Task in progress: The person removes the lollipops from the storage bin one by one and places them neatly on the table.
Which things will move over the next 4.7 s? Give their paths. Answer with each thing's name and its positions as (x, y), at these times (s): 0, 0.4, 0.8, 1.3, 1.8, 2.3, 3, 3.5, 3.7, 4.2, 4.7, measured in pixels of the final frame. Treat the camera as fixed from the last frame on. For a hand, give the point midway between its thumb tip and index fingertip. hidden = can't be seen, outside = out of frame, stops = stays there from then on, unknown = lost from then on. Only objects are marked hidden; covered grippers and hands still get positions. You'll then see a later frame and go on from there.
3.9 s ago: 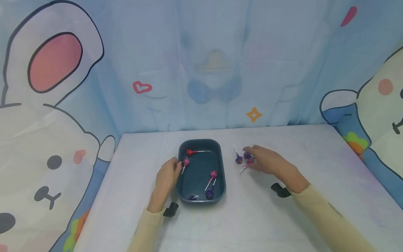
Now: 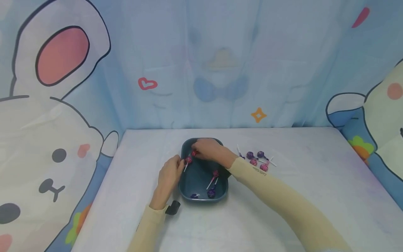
red lollipop: (194, 153) (195, 151) (206, 152) (223, 153) (247, 158) (266, 160) (273, 167) stops
right hand: (207, 153) (209, 152) (218, 153) (234, 155) (257, 160) (274, 161) (283, 167) (282, 165) (280, 164) (272, 159) (260, 155)

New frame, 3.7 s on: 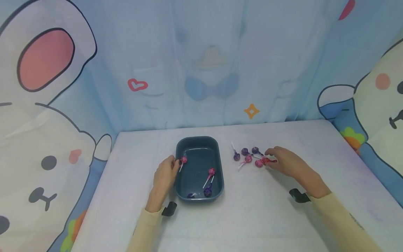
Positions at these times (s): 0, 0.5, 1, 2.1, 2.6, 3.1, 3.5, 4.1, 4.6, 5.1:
right hand: (275, 160) (266, 155) (254, 151) (217, 148) (207, 149) (200, 153) (198, 156) (196, 159) stops

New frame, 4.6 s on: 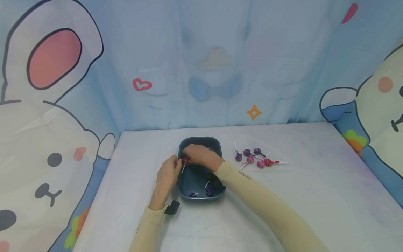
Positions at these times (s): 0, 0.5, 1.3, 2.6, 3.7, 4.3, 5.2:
pink lollipop: (186, 160) (189, 161) (201, 158) (246, 157) (257, 158) (255, 159) hidden
right hand: (198, 160) (201, 160) (212, 157) (255, 159) (266, 158) (267, 160) (261, 151)

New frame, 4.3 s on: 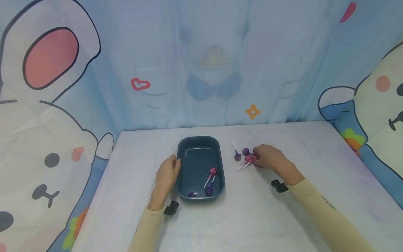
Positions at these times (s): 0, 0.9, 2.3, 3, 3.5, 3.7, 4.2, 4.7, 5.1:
right hand: (265, 159) (260, 150) (218, 160) (218, 169) (221, 172) (220, 172) (219, 169) (217, 162) (221, 161)

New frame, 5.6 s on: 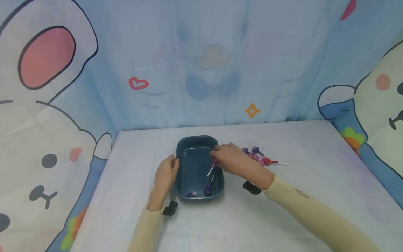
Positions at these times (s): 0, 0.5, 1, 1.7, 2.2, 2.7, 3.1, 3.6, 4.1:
pink lollipop: (215, 162) (227, 158) (240, 155) (259, 151) (265, 149) (265, 149) (264, 149) (263, 149) (263, 152)
right hand: (226, 160) (238, 158) (250, 157) (268, 153) (274, 150) (273, 151) (271, 150) (271, 150) (268, 149)

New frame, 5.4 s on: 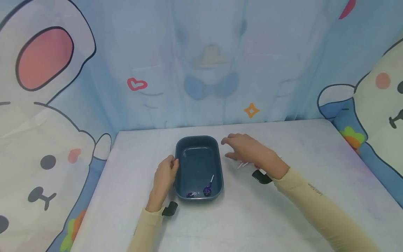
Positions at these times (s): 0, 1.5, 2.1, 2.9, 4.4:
purple lollipop: (207, 190) (205, 189) (205, 188) (208, 170) (252, 145)
right hand: (235, 150) (215, 187) (214, 185) (218, 171) (259, 146)

